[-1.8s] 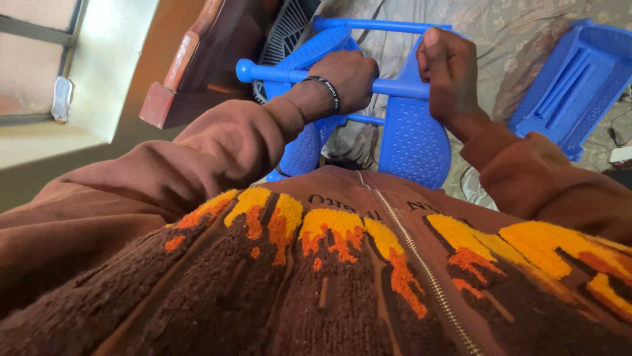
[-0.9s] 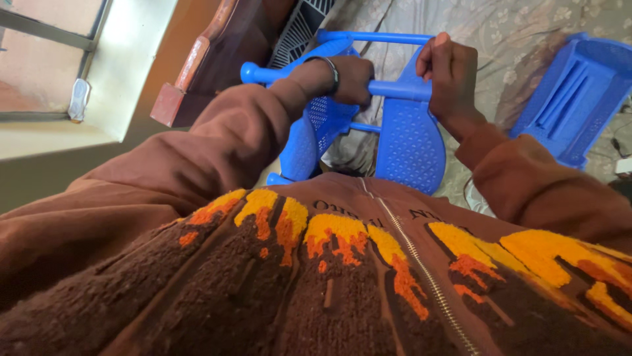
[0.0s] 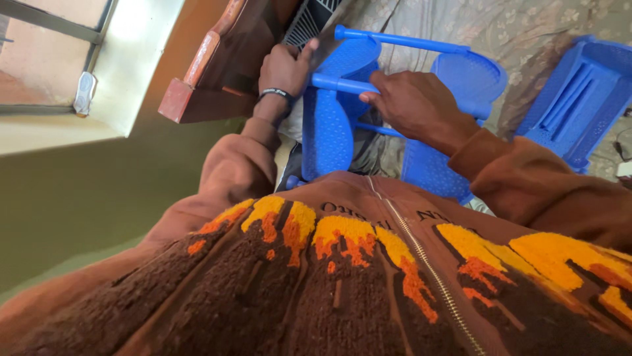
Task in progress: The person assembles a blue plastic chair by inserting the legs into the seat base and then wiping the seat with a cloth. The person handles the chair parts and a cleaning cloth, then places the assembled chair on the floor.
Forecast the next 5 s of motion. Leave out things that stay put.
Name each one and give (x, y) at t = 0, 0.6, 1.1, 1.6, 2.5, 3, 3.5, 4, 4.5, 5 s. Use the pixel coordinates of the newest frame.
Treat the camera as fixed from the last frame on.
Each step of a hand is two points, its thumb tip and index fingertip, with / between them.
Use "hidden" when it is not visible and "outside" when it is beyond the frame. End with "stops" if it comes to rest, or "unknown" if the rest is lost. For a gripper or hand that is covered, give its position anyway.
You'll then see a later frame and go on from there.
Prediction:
blue plastic two-tier basket rack: (385, 111) (385, 109) (377, 112) (386, 115) (371, 107) (407, 69) (418, 63) (417, 101) (417, 116) (414, 120)
left hand: (312, 42)/(301, 61) (301, 38)/(300, 54) (276, 56)/(269, 65) (398, 127)/(383, 119) (387, 89)/(386, 79) (426, 107)/(431, 89) (402, 165)/(404, 142) (429, 62)/(434, 24) (464, 63)/(444, 53) (461, 83)/(463, 60)
right hand: (363, 99)/(383, 93) (355, 88)/(378, 96) (429, 51)/(432, 64) (437, 48)/(439, 82) (449, 24)/(436, 62) (508, 42)/(504, 32) (459, 100)/(470, 72) (463, 157)/(467, 127) (503, 94)/(518, 86) (527, 20)/(493, 72)

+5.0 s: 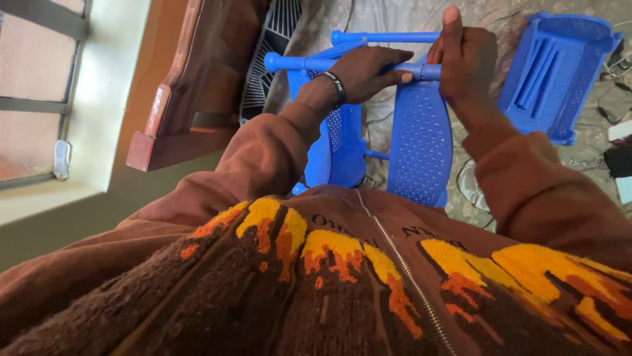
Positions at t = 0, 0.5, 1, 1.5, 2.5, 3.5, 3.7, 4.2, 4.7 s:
blue plastic two-tier basket rack: (373, 119) (372, 114) (367, 111) (370, 117) (373, 112) (394, 113) (394, 111) (397, 111) (393, 108)
left hand: (410, 78)/(409, 55) (410, 80)/(408, 62) (412, 83)/(408, 63) (368, 98)/(368, 89) (361, 96)/(347, 43) (340, 97)/(323, 86) (339, 97)/(322, 87) (338, 103)/(319, 92) (336, 90)/(320, 99)
right hand: (455, 12)/(437, 63) (456, 16)/(437, 64) (444, 28)/(436, 54) (434, 31)/(419, 73) (447, 46)/(446, 84) (363, 97)/(378, 92) (362, 97)/(377, 93) (358, 99)/(371, 93) (368, 111)/(384, 102)

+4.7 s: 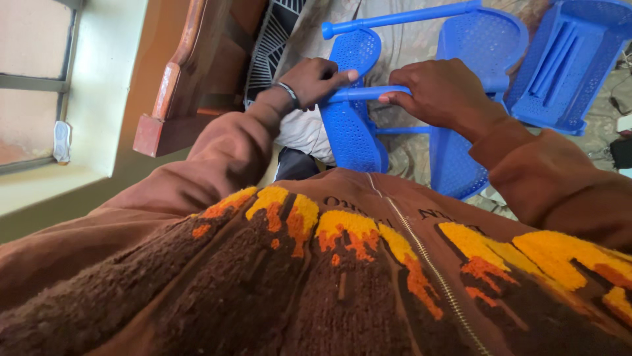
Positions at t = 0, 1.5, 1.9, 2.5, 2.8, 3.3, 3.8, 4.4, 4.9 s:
blue plastic two-tier basket rack: (407, 99) (400, 96) (397, 100) (395, 95) (391, 93) (387, 95) (383, 92) (387, 94) (413, 99)
left hand: (349, 81)/(331, 90) (299, 57)/(303, 85) (312, 72)/(303, 82) (390, 113)/(380, 97) (401, 113)/(391, 118) (387, 97)/(386, 95) (383, 89)/(382, 82) (397, 100)/(392, 86) (331, 65)/(315, 58)
right hand: (382, 102)/(398, 93) (473, 18)/(457, 66) (482, 13)/(445, 54) (475, 35)/(497, 27) (451, 37)/(438, 50) (455, 48)/(452, 62) (447, 43)/(446, 57) (458, 47)/(456, 59) (491, 55)/(486, 57)

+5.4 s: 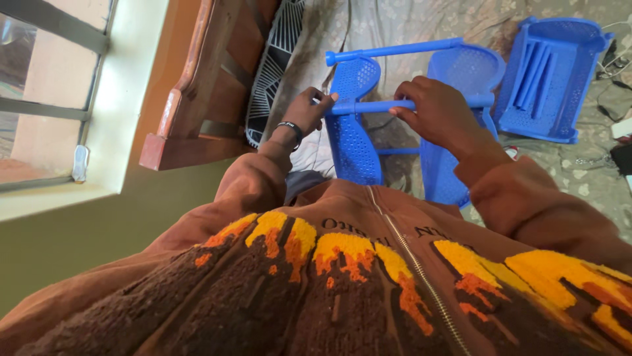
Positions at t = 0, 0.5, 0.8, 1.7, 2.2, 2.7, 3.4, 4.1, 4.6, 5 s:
blue plastic two-tier basket rack: (405, 119) (404, 119) (404, 119) (404, 120) (404, 119) (405, 116) (422, 63) (398, 95) (394, 112) (388, 115)
left hand: (337, 96)/(325, 105) (342, 103)/(328, 104) (341, 103)/(327, 105) (342, 105)/(327, 105) (340, 102)/(327, 102) (338, 92)/(329, 97) (331, 78)/(317, 78) (316, 151)/(310, 138) (317, 168)/(313, 152) (331, 76)/(328, 59)
right hand: (397, 111)/(404, 97) (388, 109)/(396, 105) (389, 108)/(394, 107) (386, 105)/(399, 116) (384, 100)/(395, 109) (461, 94)/(483, 74) (541, 74)/(511, 93) (451, 135)/(471, 129) (426, 67)/(435, 40) (398, 65)/(399, 55)

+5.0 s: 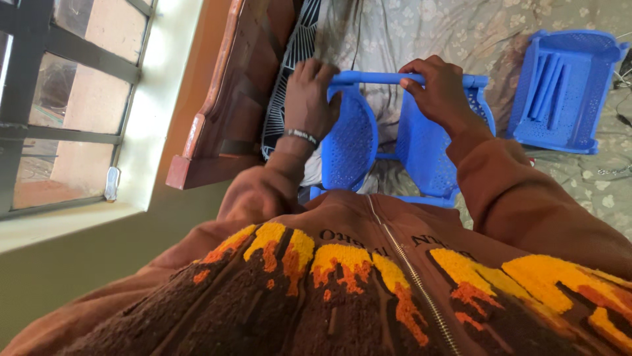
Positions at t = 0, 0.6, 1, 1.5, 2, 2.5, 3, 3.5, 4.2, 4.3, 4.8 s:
blue plastic two-tier basket rack: (393, 133) (388, 131) (383, 131) (377, 126) (368, 133) (365, 140) (360, 143) (357, 142) (352, 140) (352, 141) (350, 135)
left hand: (337, 98)/(334, 82) (331, 90)/(331, 79) (327, 93)/(326, 82) (312, 93)/(312, 80) (343, 84)/(317, 66) (383, 92)/(359, 112) (377, 102)/(354, 109) (376, 105)/(350, 108) (376, 106)/(348, 106) (377, 105)/(347, 105) (377, 104)/(348, 99)
right hand: (401, 85)/(402, 76) (379, 85)/(378, 83) (372, 85)/(374, 87) (429, 60)/(432, 49) (429, 85)/(417, 86) (422, 82)/(409, 103) (415, 85)/(400, 110) (412, 85)/(397, 110) (410, 86)/(387, 109) (410, 86)/(386, 109) (410, 84)/(383, 103)

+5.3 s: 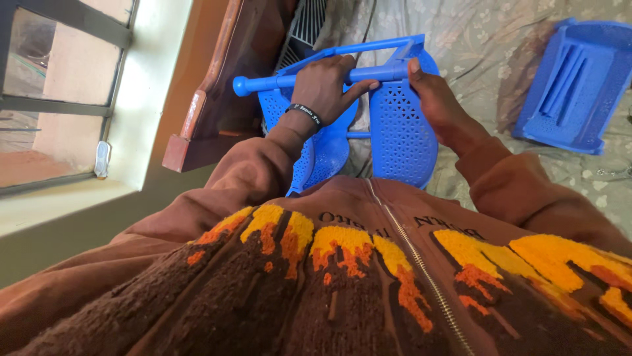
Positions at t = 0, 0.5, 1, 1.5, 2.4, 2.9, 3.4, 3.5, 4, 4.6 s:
blue plastic two-tier basket rack: (354, 119) (366, 126) (362, 120) (376, 124) (416, 60) (394, 68) (386, 72) (387, 68) (391, 65) (401, 64)
left hand: (378, 86)/(349, 79) (392, 105)/(368, 100) (378, 91)/(376, 82) (349, 76)/(343, 47) (347, 38)/(323, 27) (334, 81)/(302, 47) (320, 68)/(304, 55) (321, 70)/(312, 60) (324, 65)/(317, 58) (322, 70)/(300, 85)
right hand: (418, 62)/(388, 85) (444, 30)/(427, 57) (437, 28)/(420, 81) (443, 22)/(425, 44) (380, 98)/(386, 80) (420, 91)/(431, 75) (447, 93)/(484, 82) (439, 92)/(488, 78) (440, 90)/(466, 83) (457, 88)/(459, 73)

